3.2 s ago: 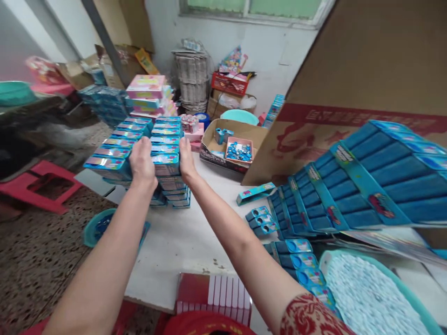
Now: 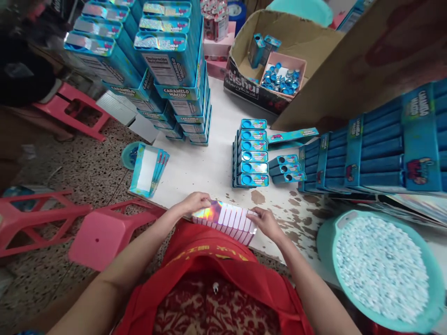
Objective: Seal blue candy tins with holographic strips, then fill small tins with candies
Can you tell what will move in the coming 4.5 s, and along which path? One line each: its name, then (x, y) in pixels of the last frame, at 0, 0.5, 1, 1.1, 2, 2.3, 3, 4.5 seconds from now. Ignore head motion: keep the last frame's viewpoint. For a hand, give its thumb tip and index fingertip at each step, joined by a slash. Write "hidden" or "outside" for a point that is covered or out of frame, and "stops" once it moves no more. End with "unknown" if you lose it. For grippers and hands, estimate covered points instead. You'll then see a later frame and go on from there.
holographic sticker sheet: (225, 221) (234, 228) (231, 223) (232, 224) (235, 227) (235, 227) (235, 226) (233, 231)
left hand: (211, 206)/(209, 207) (224, 208)/(223, 210) (223, 205)/(224, 207) (224, 204)/(224, 206) (241, 182)/(244, 178) (243, 175)/(243, 173) (226, 202)/(223, 198) (222, 210)/(222, 210)
right hand: (248, 213)/(250, 219) (255, 214)/(254, 212) (230, 214)/(228, 209) (231, 212)/(229, 210) (252, 182)/(253, 184) (254, 176)/(256, 179) (270, 192)/(272, 189) (229, 216)/(234, 216)

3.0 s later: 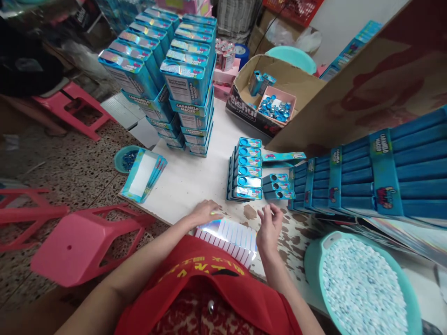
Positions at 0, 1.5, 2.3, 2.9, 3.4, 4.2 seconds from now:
holographic strip: hidden hidden hidden (235, 207) (246, 180) (246, 183)
left hand: (220, 213)/(217, 209) (215, 221)/(215, 221) (213, 213)/(216, 214) (232, 208)/(234, 211) (241, 179)/(236, 179) (211, 215)/(209, 216)
right hand: (264, 206)/(265, 204) (222, 228)/(227, 229) (221, 224)/(220, 226) (243, 206)/(245, 209) (252, 178)/(258, 180) (260, 179)/(267, 176)

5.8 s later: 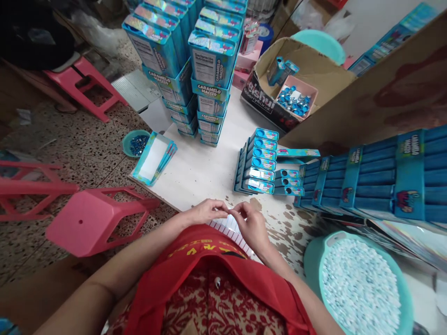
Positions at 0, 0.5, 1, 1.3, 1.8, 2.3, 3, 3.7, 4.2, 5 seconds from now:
holographic sticker sheet: (230, 233) (230, 233) (230, 233) (230, 233) (230, 225) (230, 223) (233, 226) (233, 226) (233, 226) (229, 223)
holographic strip: (230, 211) (260, 160) stops
holographic strip: hidden hidden hidden hidden hidden hidden (222, 204) (259, 150) stops
left hand: (228, 210)/(228, 213) (251, 159)/(253, 156) (244, 163)/(243, 161) (222, 198)/(219, 197) (212, 204)/(212, 205) (212, 200)/(212, 201) (220, 202)/(221, 204) (250, 150)/(256, 144) (256, 149)/(245, 155) (211, 204)/(210, 206)
right hand: (232, 209)/(233, 214) (268, 160)/(268, 163) (269, 158)/(274, 162) (276, 178)/(279, 177) (222, 212)/(222, 210) (216, 211)/(214, 207) (221, 206)/(223, 210) (268, 148)/(268, 152) (266, 149)/(273, 150) (216, 205)/(215, 199)

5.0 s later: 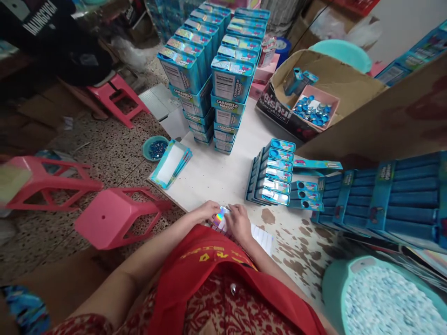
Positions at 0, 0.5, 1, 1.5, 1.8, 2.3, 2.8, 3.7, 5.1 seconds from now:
holographic sticker sheet: (239, 233) (238, 235) (242, 235) (242, 235) (242, 235) (242, 235) (243, 237) (254, 239) (178, 217)
holographic strip: hidden hidden (243, 202) (274, 150) (274, 153) (280, 155) stops
left hand: (222, 212)/(220, 214) (221, 210)/(222, 212) (243, 203)/(242, 208) (274, 147)/(270, 144) (268, 149)/(263, 155) (241, 181)/(239, 181) (231, 204)/(227, 205) (260, 224)/(262, 219) (143, 181)/(144, 180)
right hand: (227, 213)/(226, 207) (222, 215)/(221, 217) (250, 200)/(249, 203) (282, 148)/(283, 152) (282, 152)/(290, 153) (299, 189)/(300, 188) (273, 237)/(279, 237) (283, 235)/(287, 229) (225, 240)/(226, 232)

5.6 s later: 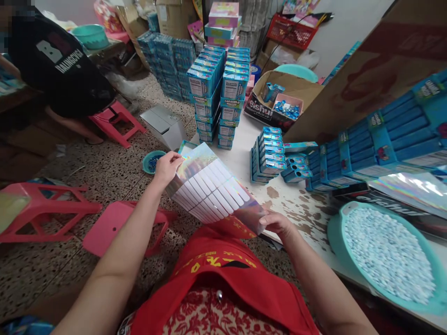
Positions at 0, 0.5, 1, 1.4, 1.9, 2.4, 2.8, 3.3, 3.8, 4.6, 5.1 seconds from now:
holographic sticker sheet: (214, 193) (227, 197) (231, 200) (247, 212) (255, 211) (260, 211) (241, 187) (219, 195) (213, 211) (230, 212) (235, 208)
left hand: (182, 160)/(182, 160) (198, 159)/(198, 160) (192, 205)/(190, 208) (231, 200)/(232, 195) (242, 192)/(239, 196) (253, 188)/(251, 193) (235, 176)/(231, 164) (218, 188)/(223, 187) (218, 196)/(219, 199) (217, 196)/(217, 200) (224, 192)/(223, 196)
right hand: (261, 221)/(243, 214) (277, 223)/(253, 218) (264, 199)/(263, 199) (247, 205)/(248, 208) (264, 207)/(273, 212) (258, 211)/(258, 210) (251, 184)/(243, 185) (252, 186)/(257, 181) (244, 196)/(244, 191) (253, 203)/(250, 201) (262, 199)/(263, 201)

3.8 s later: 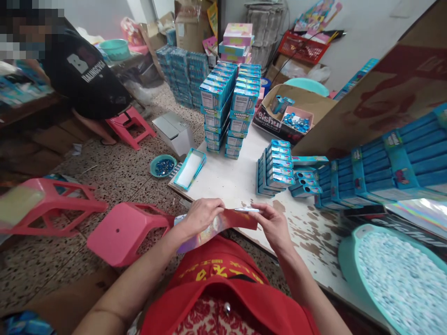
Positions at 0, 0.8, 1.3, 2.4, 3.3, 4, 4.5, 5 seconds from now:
holographic sticker sheet: (217, 224) (233, 226) (238, 223) (237, 225) (245, 213) (234, 224) (246, 225) (248, 207)
left hand: (223, 208)/(224, 211) (221, 208)/(221, 211) (228, 204)/(227, 207) (225, 207)/(225, 209) (232, 202)/(233, 202) unknown
right hand: (250, 211)/(249, 205) (258, 218)/(255, 215) (268, 215)/(268, 215) (266, 214)/(268, 217) (273, 211)/(269, 212) (261, 224)/(259, 230) (269, 226)/(266, 231) (276, 205)/(273, 211)

